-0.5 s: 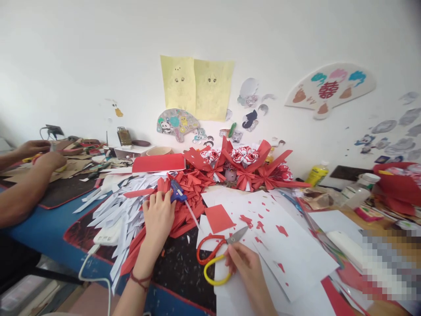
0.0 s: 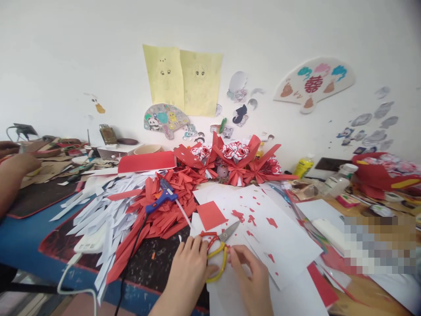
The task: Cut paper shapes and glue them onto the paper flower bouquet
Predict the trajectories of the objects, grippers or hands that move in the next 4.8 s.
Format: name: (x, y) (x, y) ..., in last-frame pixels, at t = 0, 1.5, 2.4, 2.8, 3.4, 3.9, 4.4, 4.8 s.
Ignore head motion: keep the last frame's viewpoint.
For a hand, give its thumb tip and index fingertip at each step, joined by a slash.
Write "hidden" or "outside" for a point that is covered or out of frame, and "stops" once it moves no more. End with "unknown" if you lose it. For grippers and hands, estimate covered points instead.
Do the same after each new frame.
scissors with red and yellow handles: (219, 245) (180, 232) (188, 201) (183, 206) (215, 187) (215, 187) (219, 188) (219, 191)
small red paper square: (211, 215) (209, 211) (234, 188) (248, 202) (278, 229) (272, 249) (266, 258) (263, 260)
left hand: (209, 257)/(206, 246) (179, 243)/(180, 232) (181, 216)/(180, 208) (177, 220)/(175, 213) (213, 188)/(208, 187) (214, 187)/(209, 186) (218, 190)/(214, 189) (211, 187)/(209, 185)
right hand: (230, 251)/(227, 255) (216, 211)/(219, 208) (242, 186)/(241, 185) unknown

